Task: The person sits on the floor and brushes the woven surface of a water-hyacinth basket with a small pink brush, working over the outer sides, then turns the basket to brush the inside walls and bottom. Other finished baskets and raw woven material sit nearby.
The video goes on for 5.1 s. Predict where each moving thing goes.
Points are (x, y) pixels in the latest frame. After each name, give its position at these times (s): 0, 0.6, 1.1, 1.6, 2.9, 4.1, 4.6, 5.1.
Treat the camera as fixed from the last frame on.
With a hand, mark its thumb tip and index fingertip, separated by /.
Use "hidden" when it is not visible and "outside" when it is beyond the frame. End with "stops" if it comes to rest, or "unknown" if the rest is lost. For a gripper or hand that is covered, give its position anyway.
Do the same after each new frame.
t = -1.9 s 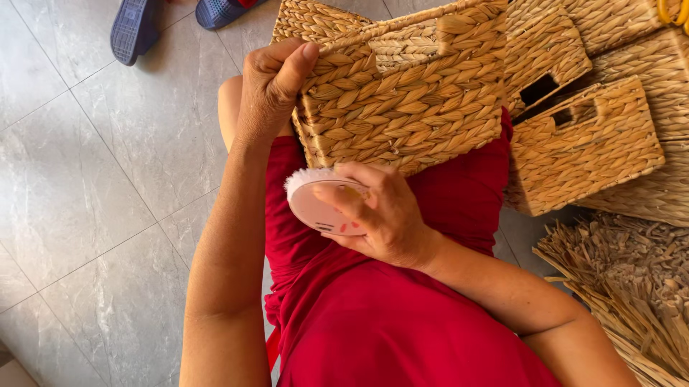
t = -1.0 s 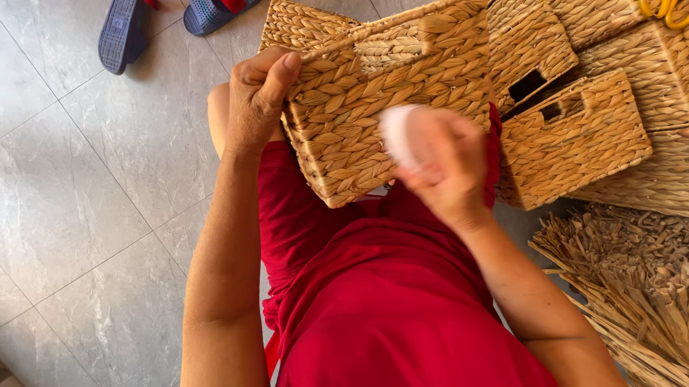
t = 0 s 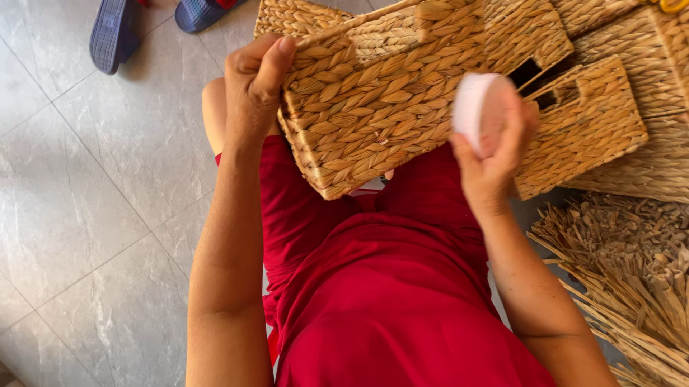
woven water-hyacinth basket: (379, 95) (366, 89) (359, 107) (256, 94) (308, 103) (308, 107) (337, 88) (301, 97)
small pink oval brush: (482, 114) (442, 129) (464, 133) (453, 133) (497, 78) (477, 53) (193, 95) (403, 62)
left hand: (286, 40)/(287, 73) (275, 36)/(289, 38) (371, 29)/(344, 39) (153, 66)/(171, 66) (90, 81)/(79, 13) (102, 52)/(127, 41) (126, 34)/(141, 18) (133, 30)/(147, 10)
right hand: (448, 133)/(501, 98) (417, 147)/(465, 110) (455, 147)/(492, 114) (462, 141)/(474, 111) (515, 82)/(510, 44) (446, 81)/(506, 38) (203, 126)/(179, 58) (380, 93)/(408, 50)

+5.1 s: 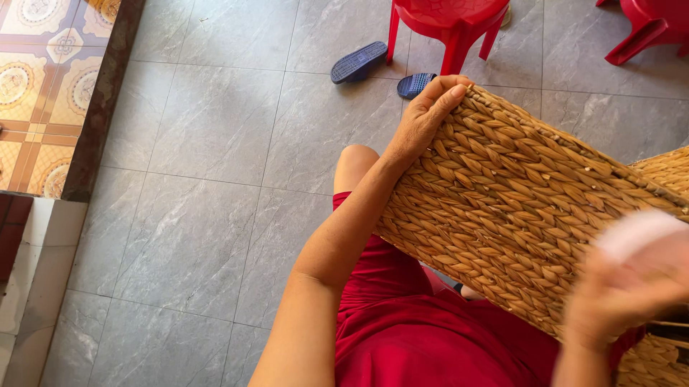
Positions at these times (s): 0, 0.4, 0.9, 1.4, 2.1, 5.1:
woven water-hyacinth basket: (522, 204) (544, 217) (535, 231) (518, 232) (529, 231) (521, 246)
small pink oval brush: (642, 245) (469, 202) (598, 292) (560, 292) (435, 262) hidden
left hand: (456, 90)/(469, 84) (448, 91)/(460, 85) (437, 101)/(446, 93) (419, 99)/(430, 101) (423, 99)/(430, 96) (444, 169)/(439, 161)
right hand: (597, 250)/(654, 240) (434, 218)/(483, 181) (549, 292)/(634, 297) (520, 297)/(586, 290) (397, 279)/(423, 244) outside

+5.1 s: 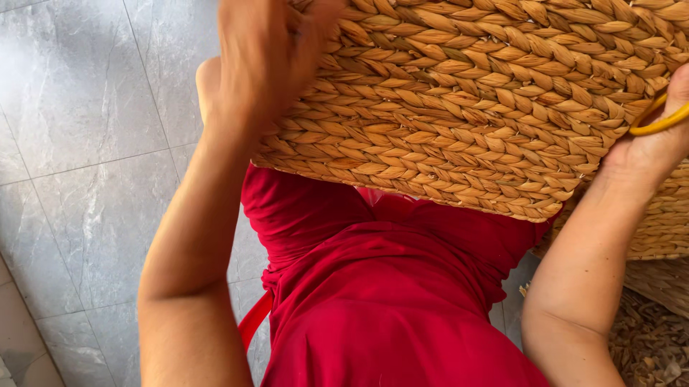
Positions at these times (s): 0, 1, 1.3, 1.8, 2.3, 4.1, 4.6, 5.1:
woven water-hyacinth basket: (458, 97) (455, 103) (456, 103) (463, 97) (473, 94) (475, 101) (471, 86) (467, 72)
yellow-handled scissors: hidden (494, 167) (470, 162) (464, 182) (469, 183) (499, 146) (490, 155) outside
left hand: (323, 13)/(310, 2) (363, 116)/(362, 112) (368, 114)/(367, 110) (311, 60)/(307, 54) (395, 65)/(423, 62) outside unknown
right hand: (683, 74)/(675, 43) (486, 194)/(486, 137) (471, 191)/(458, 133) (455, 200)/(457, 144) (452, 202)/(456, 147) (469, 161)/(482, 97) (471, 169)/(488, 109) outside

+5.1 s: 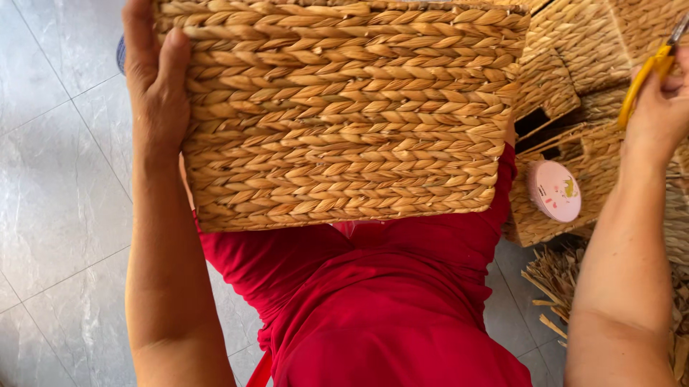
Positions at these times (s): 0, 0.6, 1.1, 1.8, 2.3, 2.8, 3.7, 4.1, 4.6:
woven water-hyacinth basket: (347, 113) (352, 102) (360, 99) (358, 102) (344, 88) (336, 79) (343, 84) (333, 82) (350, 86)
small pink oval brush: (554, 190) (554, 190) (554, 190) (554, 190) (617, 90) (280, 53) (364, 40) (527, 47) (318, 75)
yellow-handled scissors: (657, 65) outside hidden hidden (674, 17) stops
left hand: (181, 36)/outside (160, 39)/outside (165, 35)/outside (138, 33)/outside (116, 26)/outside (51, 50)/outside (56, 61)/outside (75, 49)/outside (73, 46)/outside
right hand: (647, 61)/(669, 41) outside unknown

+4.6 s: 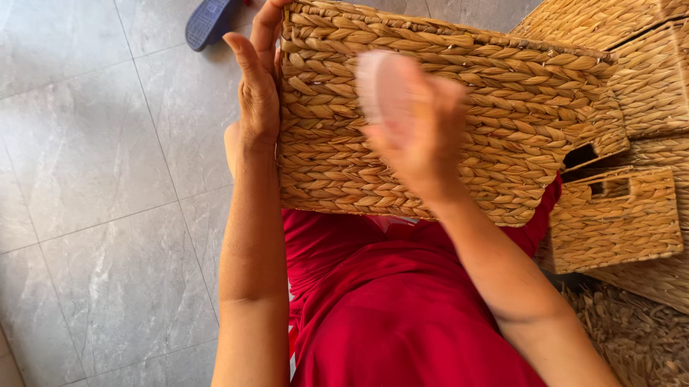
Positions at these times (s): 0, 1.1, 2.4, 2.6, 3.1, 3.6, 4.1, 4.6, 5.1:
woven water-hyacinth basket: (431, 116) (424, 130) (420, 128) (419, 128) (424, 127) (417, 123) (419, 122) (417, 118) (429, 115)
small pink oval brush: (388, 97) (543, 190) (302, 208) (399, 198) (356, 174) (557, 154) (355, 108) (555, 83) (437, 50)
left hand: (224, 48)/(281, 6) (285, 47)/(287, 30) (275, 36)/(270, 15) (279, 40)/(274, 12) (281, 39)/(279, 10) (288, 36)/(286, 4) (279, 37)/(280, 4) (237, 38)/outside (257, 23)/(288, 8)
right hand: (370, 120)/(409, 72) (502, 201)/(566, 174) (311, 233)/(307, 194) (394, 222)/(419, 179) (359, 192)/(376, 150) (525, 161)/(596, 134) (355, 136)/(388, 83) (519, 112)/(599, 77) (417, 84)/(468, 35)

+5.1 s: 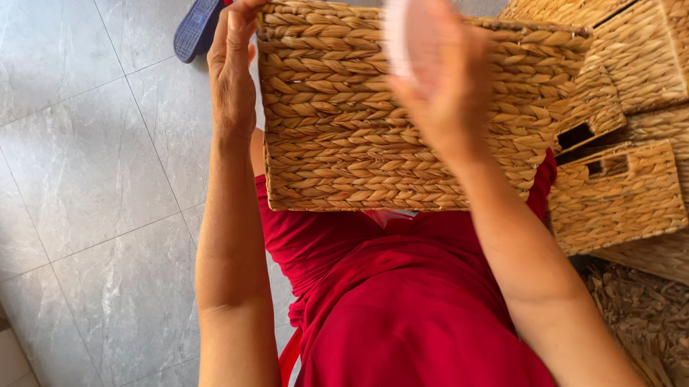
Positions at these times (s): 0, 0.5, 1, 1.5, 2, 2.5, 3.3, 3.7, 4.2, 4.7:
woven water-hyacinth basket: (411, 108) (419, 105) (413, 109) (418, 112) (425, 120) (413, 117) (399, 114) (402, 112) (411, 115) (414, 115)
small pink oval brush: (416, 41) (345, 43) (563, 93) (294, 142) (506, 159) (357, 200) (353, 173) (535, 146) (410, 111) (435, 82)
left hand: (229, 30)/(262, 12) (198, 29)/outside (212, 38)/(253, 3) (253, 37)/(260, 14) (263, 55)/(270, 61) (262, 43)/(267, 40) (253, 37)/(246, 6) (258, 39)/(254, 9) (259, 38)/(248, 1) (255, 37)/(261, 12)
right hand: (397, 77)/(439, 23) (333, 78)/(370, 14) (527, 108)/(592, 66) (294, 175)/(296, 115) (478, 180)/(528, 144) (358, 223)/(362, 180) (353, 195)/(363, 155) (498, 160)/(569, 132) (395, 134)/(432, 88) (410, 107)/(464, 68)

